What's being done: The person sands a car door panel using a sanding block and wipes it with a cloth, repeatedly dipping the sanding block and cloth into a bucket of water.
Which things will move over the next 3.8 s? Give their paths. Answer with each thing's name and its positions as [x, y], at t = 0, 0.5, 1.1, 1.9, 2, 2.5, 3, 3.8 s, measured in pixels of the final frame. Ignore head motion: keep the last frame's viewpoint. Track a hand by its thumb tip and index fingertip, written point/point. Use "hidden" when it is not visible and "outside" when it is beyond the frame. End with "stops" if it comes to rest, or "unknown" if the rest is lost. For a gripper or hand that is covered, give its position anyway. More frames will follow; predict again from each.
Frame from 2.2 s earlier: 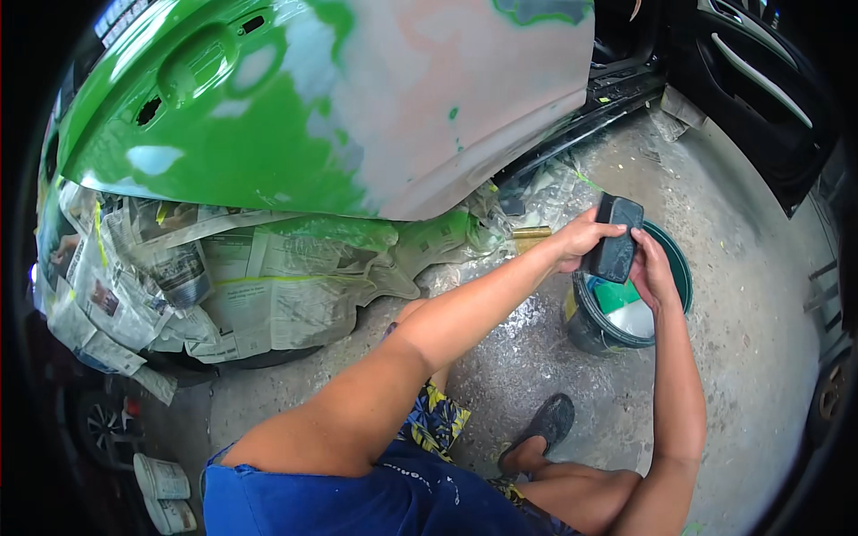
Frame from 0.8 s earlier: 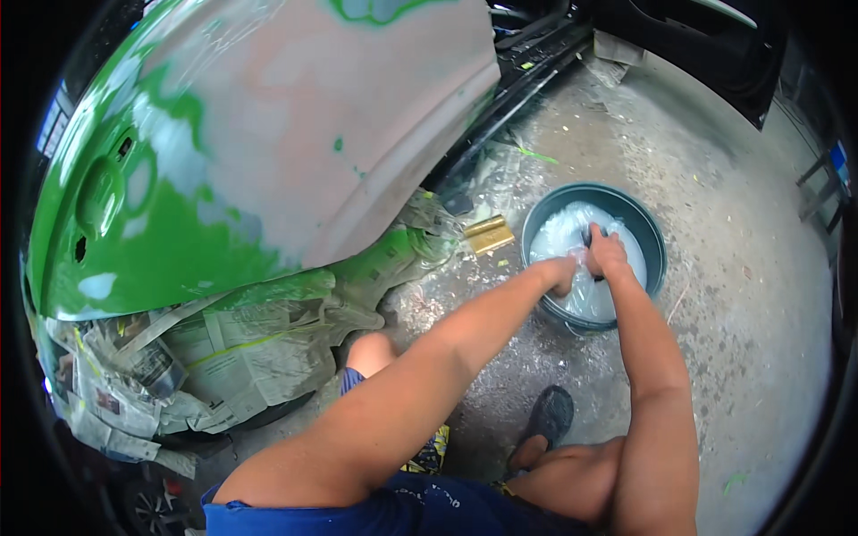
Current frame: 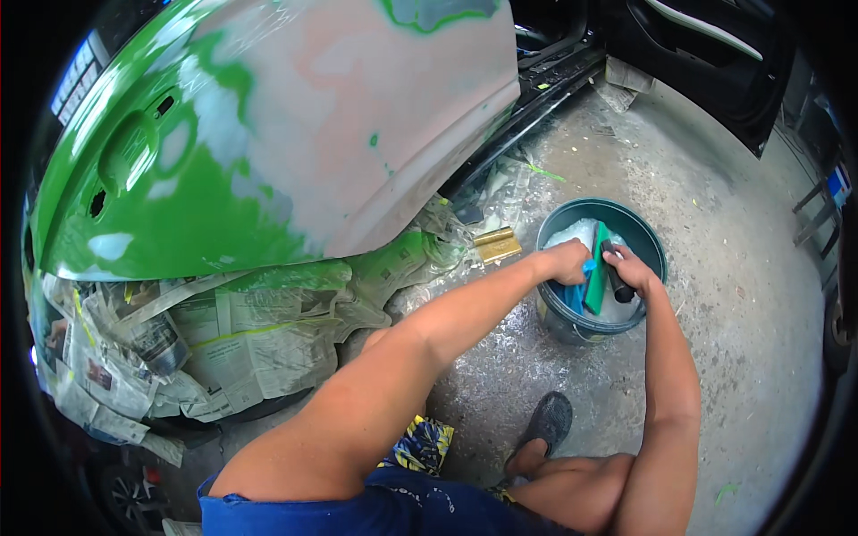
blue cloth: [578, 288] hidden hidden hidden hidden hidden [571, 309] [578, 302]
left hand: [576, 287]/[576, 276] [586, 309]/[573, 291] [573, 318]/[563, 298] [573, 319]/[566, 299] [578, 317]/[571, 296] [583, 313]/[576, 292] [579, 317]/[571, 296] [588, 319]/[584, 295]
right hand: [604, 255]/[610, 246] [612, 258]/[626, 245] [602, 267]/[617, 254] [599, 271]/[615, 257] [601, 268]/[618, 254] [605, 271]/[619, 257] [624, 236]/[614, 253] [605, 264]/[613, 256]

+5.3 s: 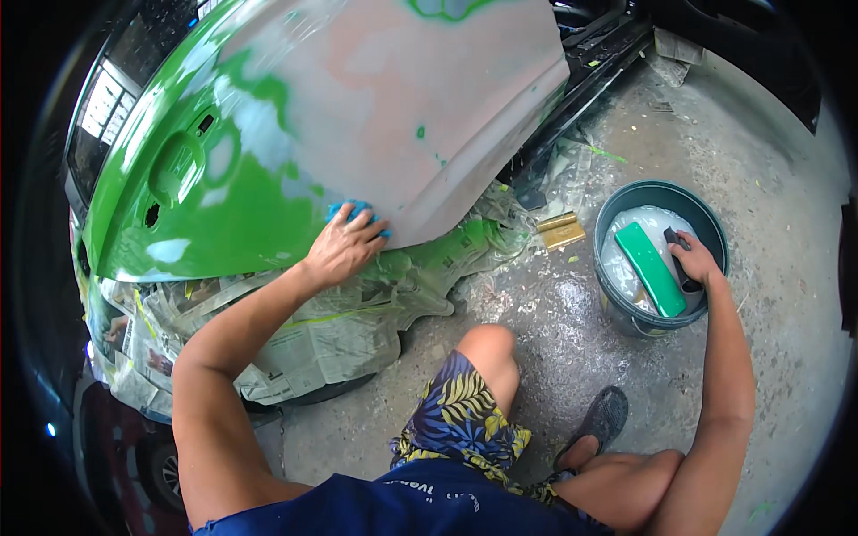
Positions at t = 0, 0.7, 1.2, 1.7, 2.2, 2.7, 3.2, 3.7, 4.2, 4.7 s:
black sanding block: [681, 260] [668, 244] [694, 243] [615, 169] [581, 319] [544, 392] [517, 376] [444, 326] [474, 188] [487, 185]
blue cloth: [355, 218] [621, 273] [587, 200] [405, 137] [302, 106] [283, 61] [295, 99] [271, 114] [243, 106] [247, 102]
left hand: [372, 244]/[383, 231] [640, 276]/[631, 255] [600, 197]/[600, 185] [406, 170]/[410, 153] [306, 133]/[314, 100] [306, 111]/[327, 82] [295, 122]/[309, 88] [262, 123]/[272, 96] [242, 107]/[241, 73] [244, 105]/[245, 76]
right hand: [671, 247]/[678, 232] [656, 230]/[667, 218] [675, 223]/[680, 217] [595, 155]/[605, 141] [560, 304]/[585, 284] [525, 378]/[554, 363] [509, 358]/[526, 352] [443, 308]/[465, 308] [467, 174]/[496, 173] [472, 174]/[497, 170]

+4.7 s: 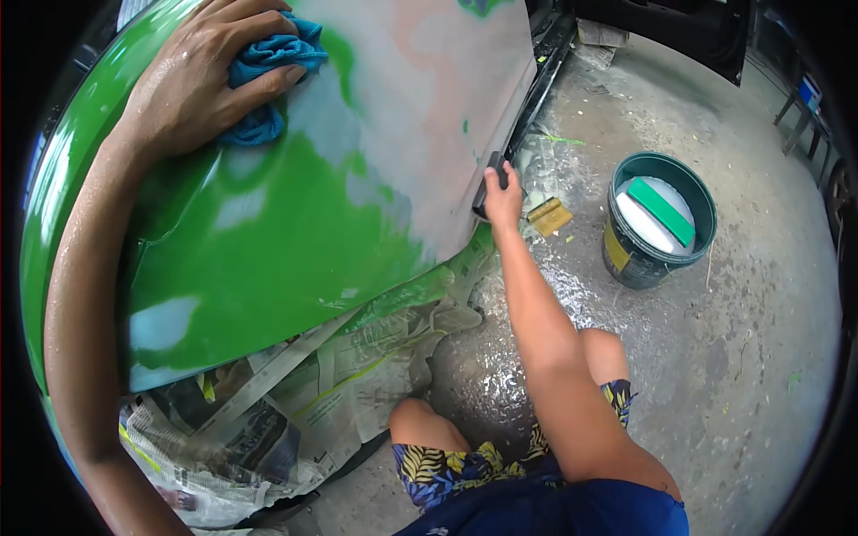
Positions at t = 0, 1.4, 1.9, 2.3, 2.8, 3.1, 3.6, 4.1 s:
black sanding block: [489, 185] [481, 215] [454, 248] [458, 246] [482, 227] [473, 227] [435, 252] [413, 261]
blue cloth: [271, 74] [274, 83] [258, 103] [268, 110] [281, 79] [273, 87] [269, 70] [256, 79]
left hand: [270, 75]/[269, 37] [299, 71]/[294, 25] [293, 76]/[288, 29] [297, 72]/[288, 28] [300, 75]/[292, 28] [298, 72]/[297, 26] [278, 65]/[276, 24] [270, 68]/[268, 30]
right hand: [477, 176]/[494, 169] [471, 205]/[490, 195] [449, 242]/[469, 227] [449, 243]/[470, 231] [465, 217]/[482, 210] [463, 214]/[477, 206] [431, 244]/[454, 227] [420, 245]/[445, 229]

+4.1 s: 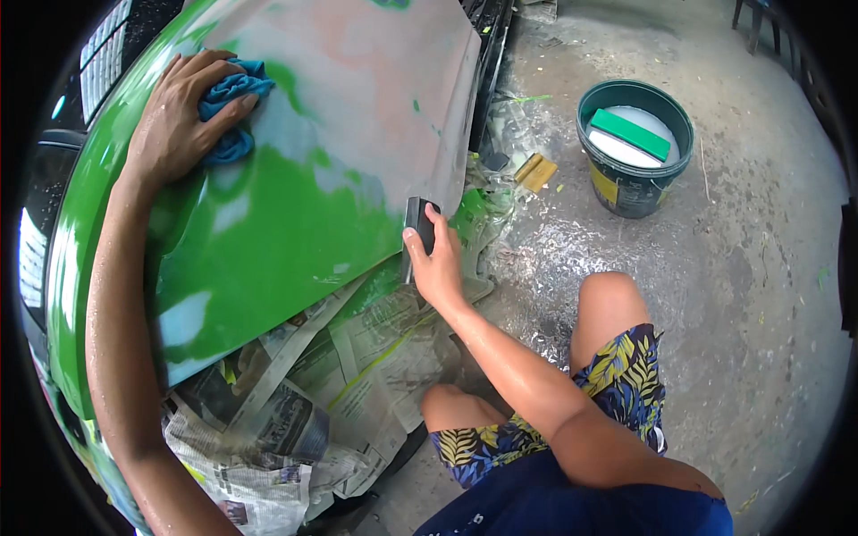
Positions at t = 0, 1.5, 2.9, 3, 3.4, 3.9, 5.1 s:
black sanding block: [417, 234] [457, 160] [469, 144] [474, 139] [449, 186] [447, 193] [443, 228]
left hand: [242, 96]/[232, 68] [243, 103]/[231, 73] [249, 101]/[236, 73] [253, 102]/[241, 74] [246, 97]/[233, 68] [260, 98]/[248, 67] [247, 95]/[235, 65]
right hand: [418, 217]/[439, 199] [452, 145]/[468, 136] [459, 134]/[475, 123] [462, 132]/[478, 122] [446, 170]/[463, 157] [447, 179]/[466, 162] [447, 213]/[464, 196]

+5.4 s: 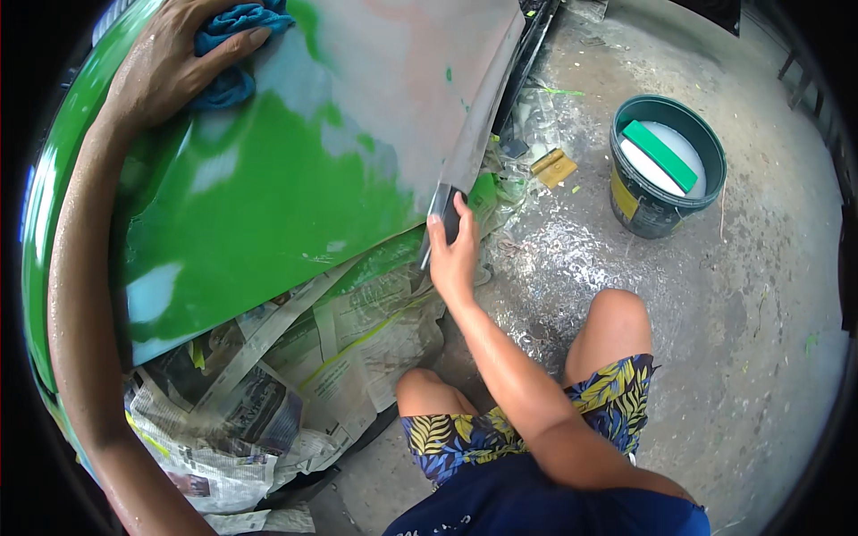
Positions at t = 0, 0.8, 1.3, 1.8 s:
black sanding block: [442, 220] [445, 225] [466, 184] [474, 157]
left hand: [247, 39]/[240, 2] [260, 38]/[253, 3] [265, 30]/outside [250, 31]/[246, 1]
right hand: [443, 206]/[465, 189] [444, 215]/[466, 198] [461, 185]/[479, 173] [471, 147]/[489, 137]

